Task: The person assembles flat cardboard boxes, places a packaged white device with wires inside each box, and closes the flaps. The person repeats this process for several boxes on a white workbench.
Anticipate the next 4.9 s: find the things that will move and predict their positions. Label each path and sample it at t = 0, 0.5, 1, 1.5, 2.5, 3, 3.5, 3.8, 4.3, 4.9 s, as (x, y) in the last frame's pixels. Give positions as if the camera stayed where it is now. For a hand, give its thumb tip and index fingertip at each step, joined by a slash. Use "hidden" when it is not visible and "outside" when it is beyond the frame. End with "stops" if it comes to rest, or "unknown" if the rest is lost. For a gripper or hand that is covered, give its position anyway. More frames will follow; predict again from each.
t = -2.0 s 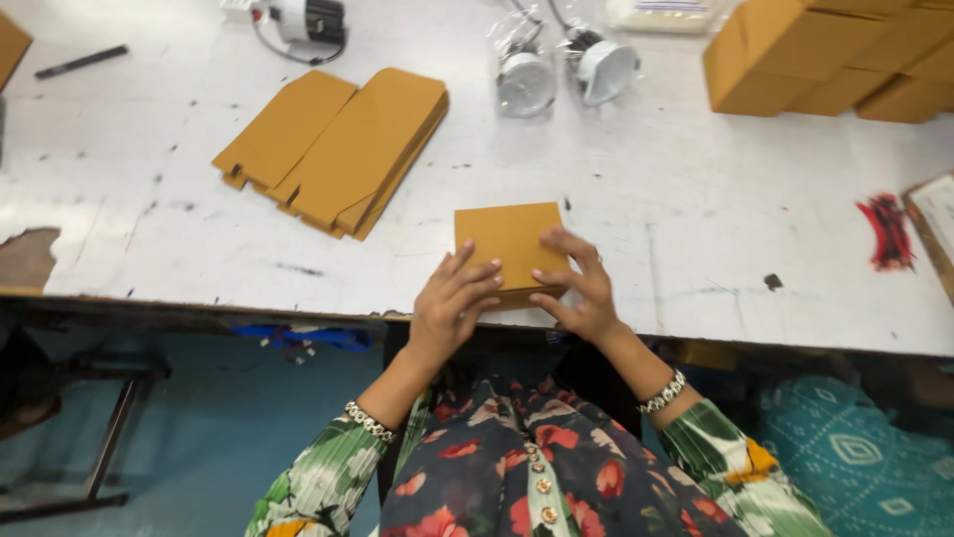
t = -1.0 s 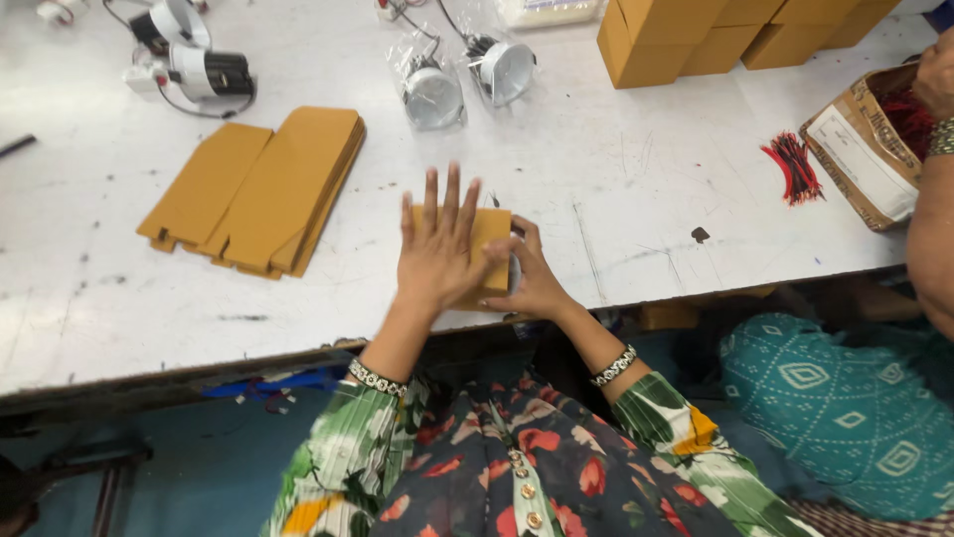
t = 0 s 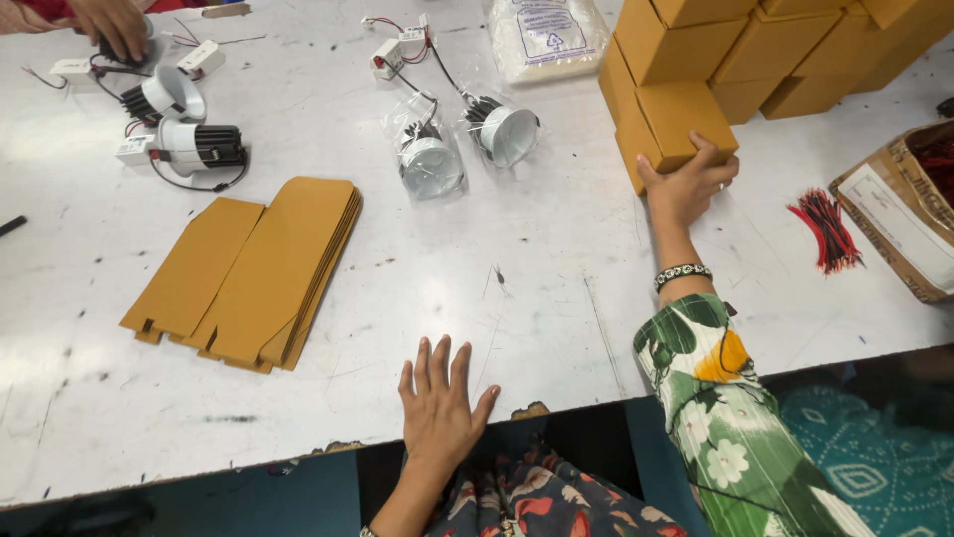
brown cardboard box: (675, 131) (669, 118) (674, 127) (618, 201) stops
brown cardboard box: (271, 272) (271, 272) (271, 272) (271, 272) (331, 294) (518, 337) (496, 341) (498, 345) (488, 385) (378, 491)
left hand: (494, 386)/(462, 345) (493, 387)/(464, 347) (497, 384)/(467, 343) (484, 372)/(450, 330) (358, 380)/(297, 345) (408, 442)/(373, 380) (404, 427)/(370, 393) (420, 433)/(397, 403) (451, 459)/(449, 438) (382, 528)/(311, 466)
right hand: (642, 163)/(699, 137) (637, 155)/(694, 128) (642, 157)/(702, 124) (529, 320)/(537, 289) (473, 398)/(478, 374) (528, 331)/(529, 320) (490, 322)/(477, 294) (496, 322)/(486, 298) (481, 430)/(466, 333) outside/(425, 368)

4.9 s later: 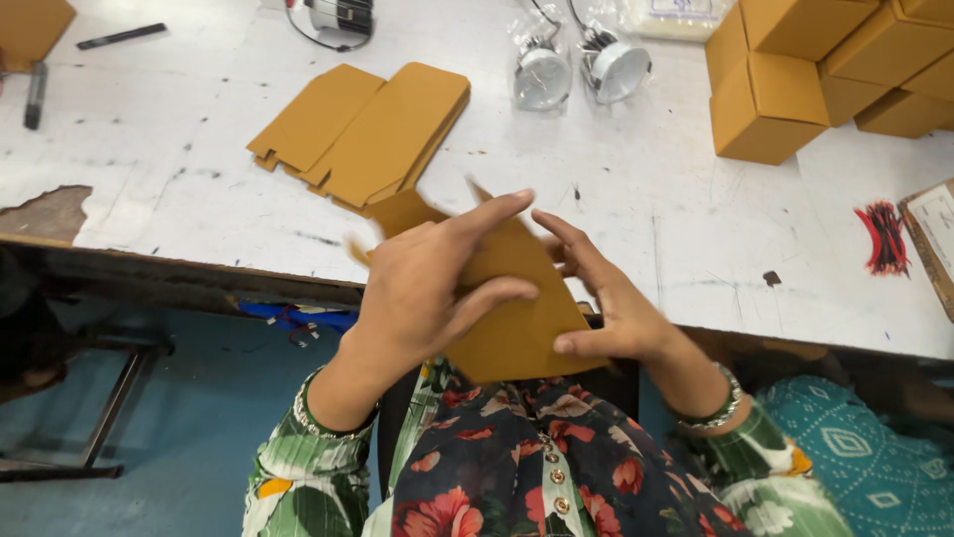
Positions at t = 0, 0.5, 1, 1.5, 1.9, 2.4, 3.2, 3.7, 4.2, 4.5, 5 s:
brown cardboard box: (499, 291) (516, 336) (509, 355) (526, 364) (536, 377) (533, 381) (533, 385) (527, 391) (532, 390) (537, 392) (530, 380)
left hand: (522, 297)/(509, 209) (562, 331)/(577, 269) (531, 405)/(516, 360) (449, 293)/(454, 277) (511, 365)/(510, 336) (517, 352)/(500, 333) (512, 340)/(532, 341) (518, 392)/(516, 341) (523, 386)/(517, 340) (524, 428)/(527, 336) (502, 444)/(513, 346)
right hand: (563, 350)/(542, 224) (560, 366)/(585, 276) (544, 401)/(559, 303) (569, 415)/(565, 332) (590, 357)/(587, 327) (584, 376)/(561, 341) (555, 381)/(545, 338) (533, 396)/(530, 341) (535, 390)/(540, 342) (547, 373)/(547, 354) (574, 455)/(548, 336)

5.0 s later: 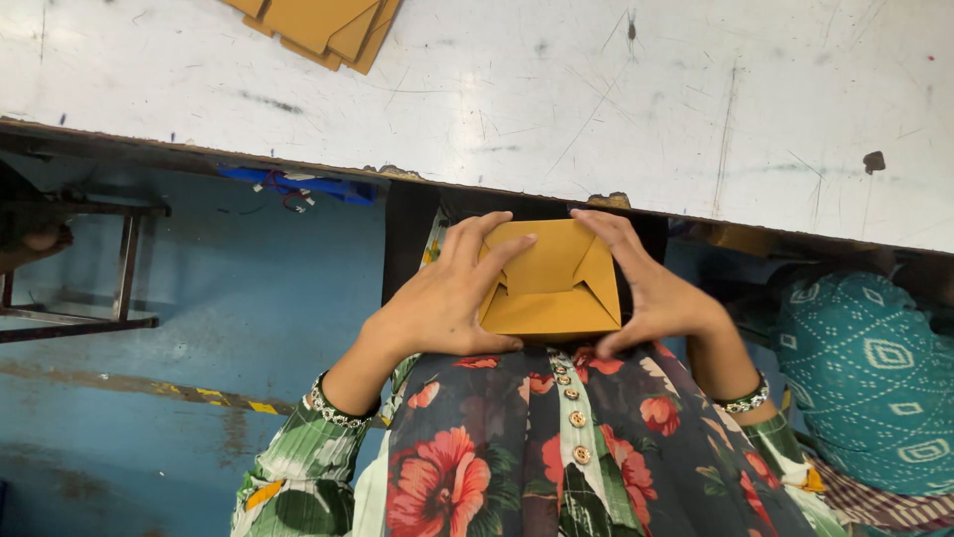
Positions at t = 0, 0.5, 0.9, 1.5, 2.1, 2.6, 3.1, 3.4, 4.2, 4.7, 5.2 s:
brown cardboard box: (550, 280) (536, 226) (613, 77) (577, 9) (587, 53) (559, 54) (553, 12) (559, 11) (529, 7) (551, 8) (550, 17)
left hand: (514, 348)/(530, 236) (492, 304)/(490, 192) (482, 110)/(501, 97) (489, 146)/(488, 122) (498, 66)/(486, 31) (524, 176)/(460, 19) (533, 148)/(449, 34) (534, 143)/(448, 26) (516, 141)/(421, 41) (531, 142)/(444, 38) (529, 153)/(447, 38)
right hand: (597, 359)/(577, 220) (648, 313)/(657, 164) (689, 208)/(718, 128) (655, 91)/(703, 15) (551, 217)/(631, 140) (626, 112)/(621, 81) outside outside outside outside outside

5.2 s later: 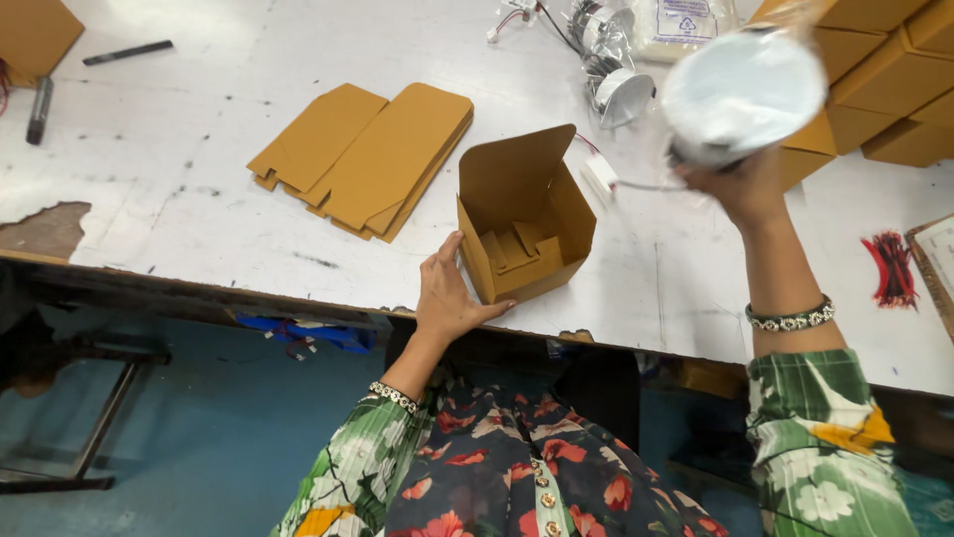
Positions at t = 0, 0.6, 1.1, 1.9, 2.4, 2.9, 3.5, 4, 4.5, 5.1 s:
bagged white light fixture with wires: (741, 98) (510, 248) (517, 252) (528, 251) (514, 255) (503, 253) (527, 251) (519, 251) stops
right hand: (668, 173)/(687, 122) (551, 269)/(536, 214) (551, 266)/(535, 224) (680, 188)/(702, 161) (517, 229)/(487, 234) (515, 270)/(504, 259) (599, 236)/(602, 221) (555, 237)/(554, 223) (536, 216)/(540, 220) (524, 235)/(518, 186)

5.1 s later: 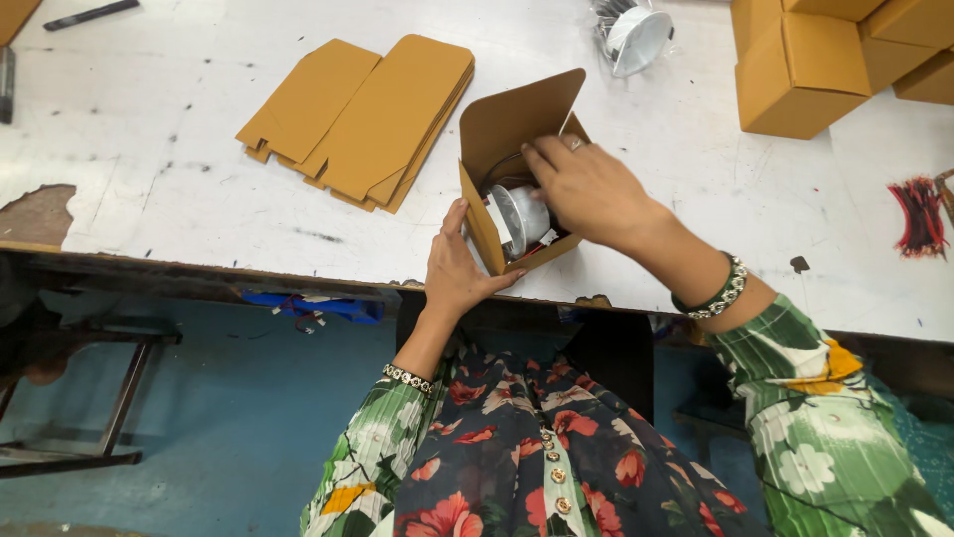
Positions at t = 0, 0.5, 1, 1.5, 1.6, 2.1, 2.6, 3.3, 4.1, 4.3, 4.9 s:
brown cardboard box: (529, 182) (532, 182) (525, 185) (532, 179) (532, 180) (528, 189) (532, 185) (540, 217) (535, 225) (539, 227) (547, 227)
bagged white light fixture with wires: (520, 216) (513, 216) (519, 218) (514, 206) (513, 208) (520, 219) (533, 251) (533, 251) (533, 251) (533, 251) (524, 256)
left hand: (521, 275)/(459, 202) (519, 276)/(460, 201) (519, 275)/(458, 200) (520, 273)/(461, 201) (519, 274)/(461, 202) (505, 278)/(458, 191) (474, 163)/(472, 140) (528, 210)/(495, 171) (495, 189)/(495, 178) (468, 211)/(475, 182) (511, 292)/(476, 200)
right hand: (533, 197)/(525, 144) (502, 228)/(511, 179) (548, 205)/(552, 152) (518, 242)/(540, 159) (516, 235)/(541, 171) (533, 231)/(534, 186) (597, 162)/(576, 133) (552, 197)/(602, 134) (571, 194)/(601, 169) (549, 260)/(543, 242) (515, 284)/(517, 229)

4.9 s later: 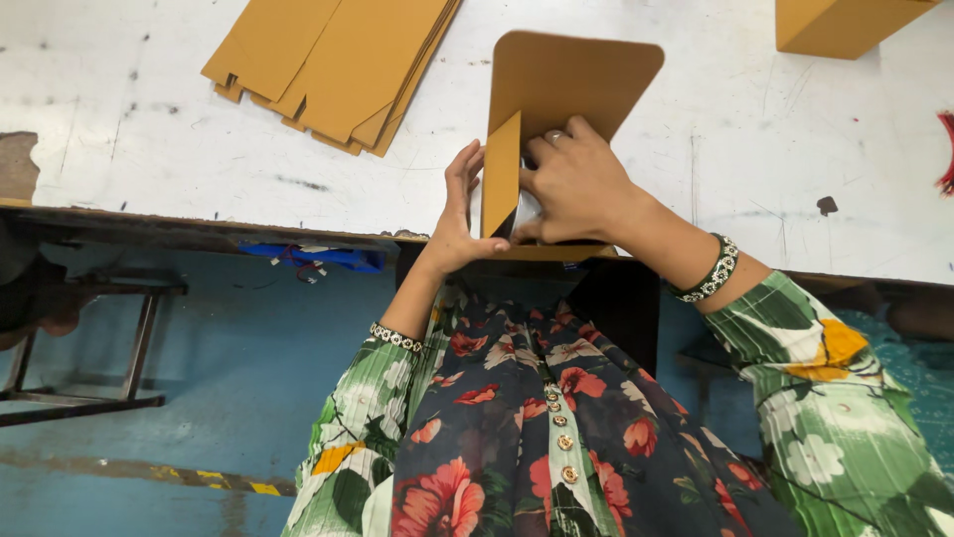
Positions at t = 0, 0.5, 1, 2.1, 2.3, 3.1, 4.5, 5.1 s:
brown cardboard box: (555, 172) (547, 170) (547, 167) (546, 173) (548, 173) (544, 177) (540, 201) (536, 196)
bagged white light fixture with wires: (526, 209) (510, 216) (509, 217) (498, 215) (532, 223) (532, 223) hidden hidden
left hand: (513, 248)/(472, 141) (508, 245)/(472, 147) (508, 243)/(472, 147) (512, 249)/(474, 160) (511, 249)/(474, 160) (534, 179)/(523, 159) (503, 262)/(498, 184) (511, 239)/(504, 199)
right hand: (517, 239)/(520, 175) (522, 236)/(512, 182) (525, 238)/(491, 196) (513, 240)/(498, 184) (527, 229)/(510, 182) (554, 164)/(577, 117) (573, 264)/(562, 181) (567, 241)/(560, 208)

